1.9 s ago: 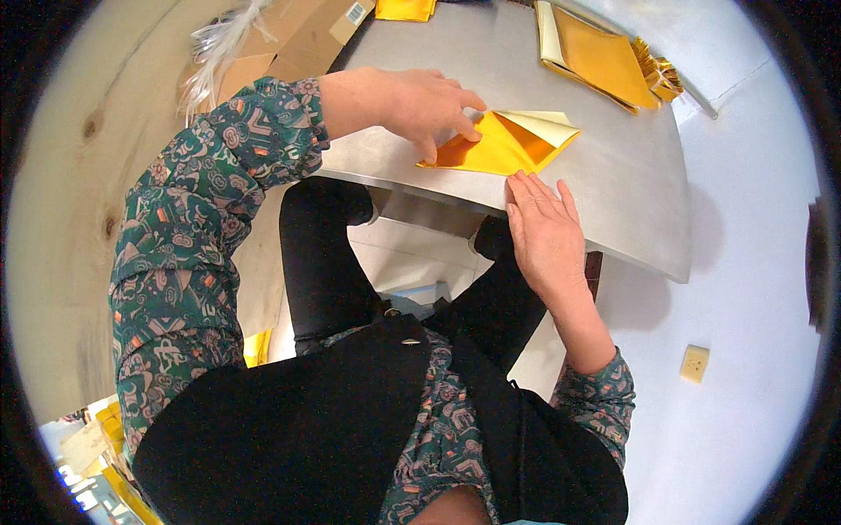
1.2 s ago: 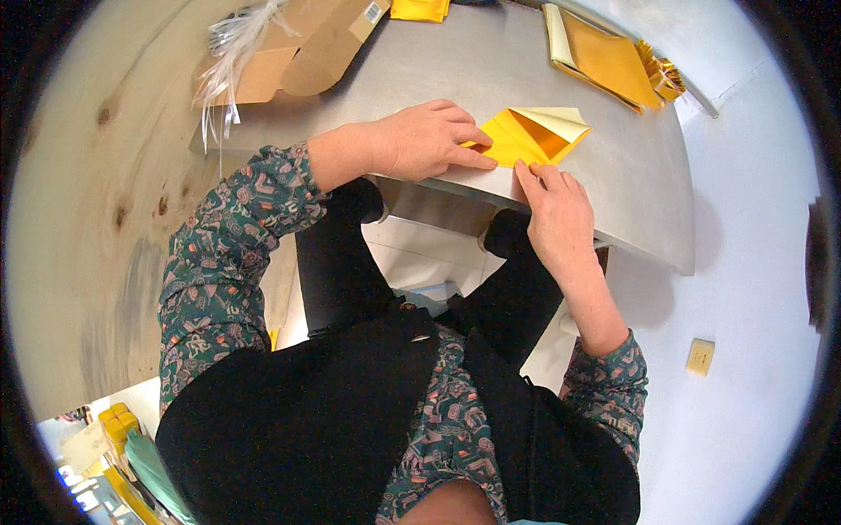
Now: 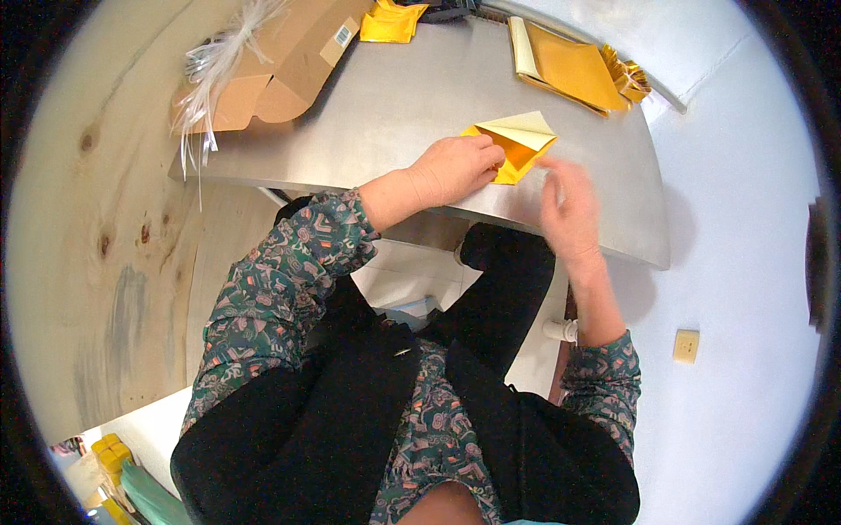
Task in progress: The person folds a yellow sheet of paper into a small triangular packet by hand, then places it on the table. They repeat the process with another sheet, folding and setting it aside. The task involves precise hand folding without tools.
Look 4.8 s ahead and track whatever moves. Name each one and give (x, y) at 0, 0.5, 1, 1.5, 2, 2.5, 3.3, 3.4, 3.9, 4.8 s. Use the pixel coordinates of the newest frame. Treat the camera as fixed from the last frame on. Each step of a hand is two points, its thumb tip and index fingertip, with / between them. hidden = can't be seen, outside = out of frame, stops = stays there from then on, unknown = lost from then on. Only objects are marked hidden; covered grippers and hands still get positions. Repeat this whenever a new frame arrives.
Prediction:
folded gold paper sheet: (514, 144) (513, 152) (510, 151) (515, 150) (497, 183) (478, 179) (470, 173) (469, 172) (467, 168) (467, 178)
left hand: (491, 174)/(495, 162) (491, 168)/(522, 130) (489, 170)/(508, 141) (488, 175)/(506, 148) (466, 222)/(496, 183) (477, 170)/(483, 168) (437, 173)/(448, 159) (437, 175)/(447, 160) (445, 204)/(451, 183) (438, 244)/(447, 203)
right hand: (546, 183)/(541, 160) (532, 160)/(531, 141) (513, 154)/(510, 132) (546, 146)/(542, 127) (522, 222)/(534, 172) (539, 195)/(538, 178) (499, 207)/(494, 190) (500, 205)/(495, 189) (487, 141)/(483, 134) (480, 149)/(482, 132)

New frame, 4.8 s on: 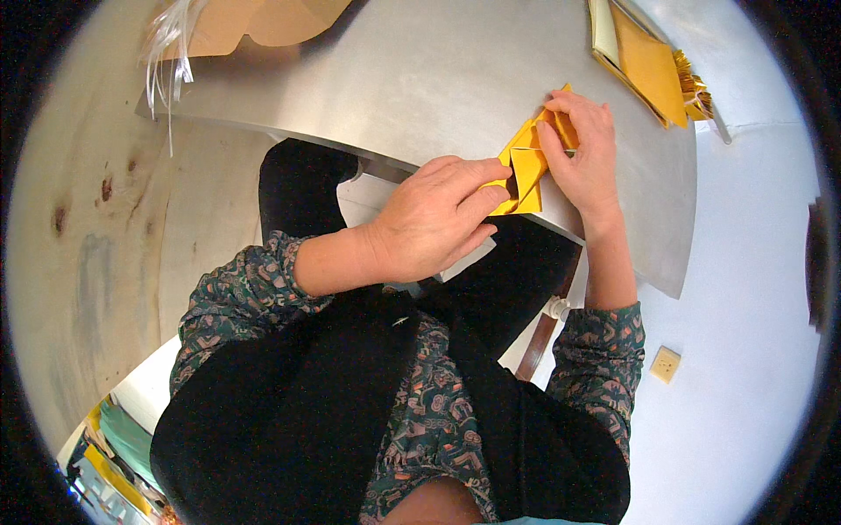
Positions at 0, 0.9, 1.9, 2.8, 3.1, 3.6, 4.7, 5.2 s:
left hand: (482, 230)/(508, 191) (483, 233)/(501, 201) (483, 162)/(500, 141) (477, 211)/(509, 184) (477, 216)/(507, 185) (474, 215)/(507, 185) (512, 142)/(531, 123) (498, 157)/(519, 143)

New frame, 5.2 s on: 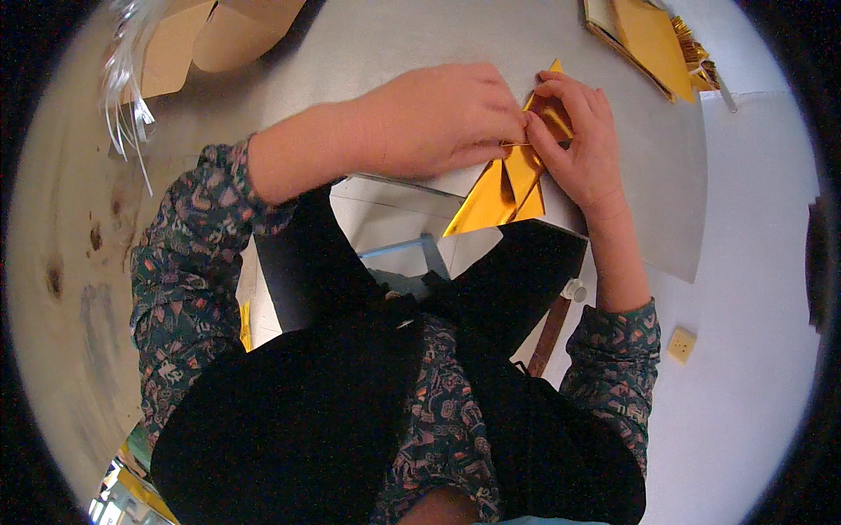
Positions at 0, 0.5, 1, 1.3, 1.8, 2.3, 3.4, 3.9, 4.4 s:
folded gold paper sheet: (518, 165) (523, 163) (517, 164) (509, 156) (512, 141) (503, 130) (520, 119) (518, 121) (529, 107)
left hand: (485, 150)/(508, 132) (476, 161)/(504, 143) (508, 142)/(520, 129) (507, 132)/(529, 99) (498, 126)/(535, 85) (489, 113)/(533, 67) (495, 120)/(509, 60) (498, 124)/(509, 57) (502, 119)/(512, 46)
right hand: (528, 118)/(541, 91) (544, 115)/(547, 89) (541, 115)/(546, 86) (528, 122)/(539, 83) (532, 131)/(542, 82) (538, 132)/(547, 81) (522, 203)/(526, 172) (533, 192)/(539, 163) (534, 186)/(545, 154)

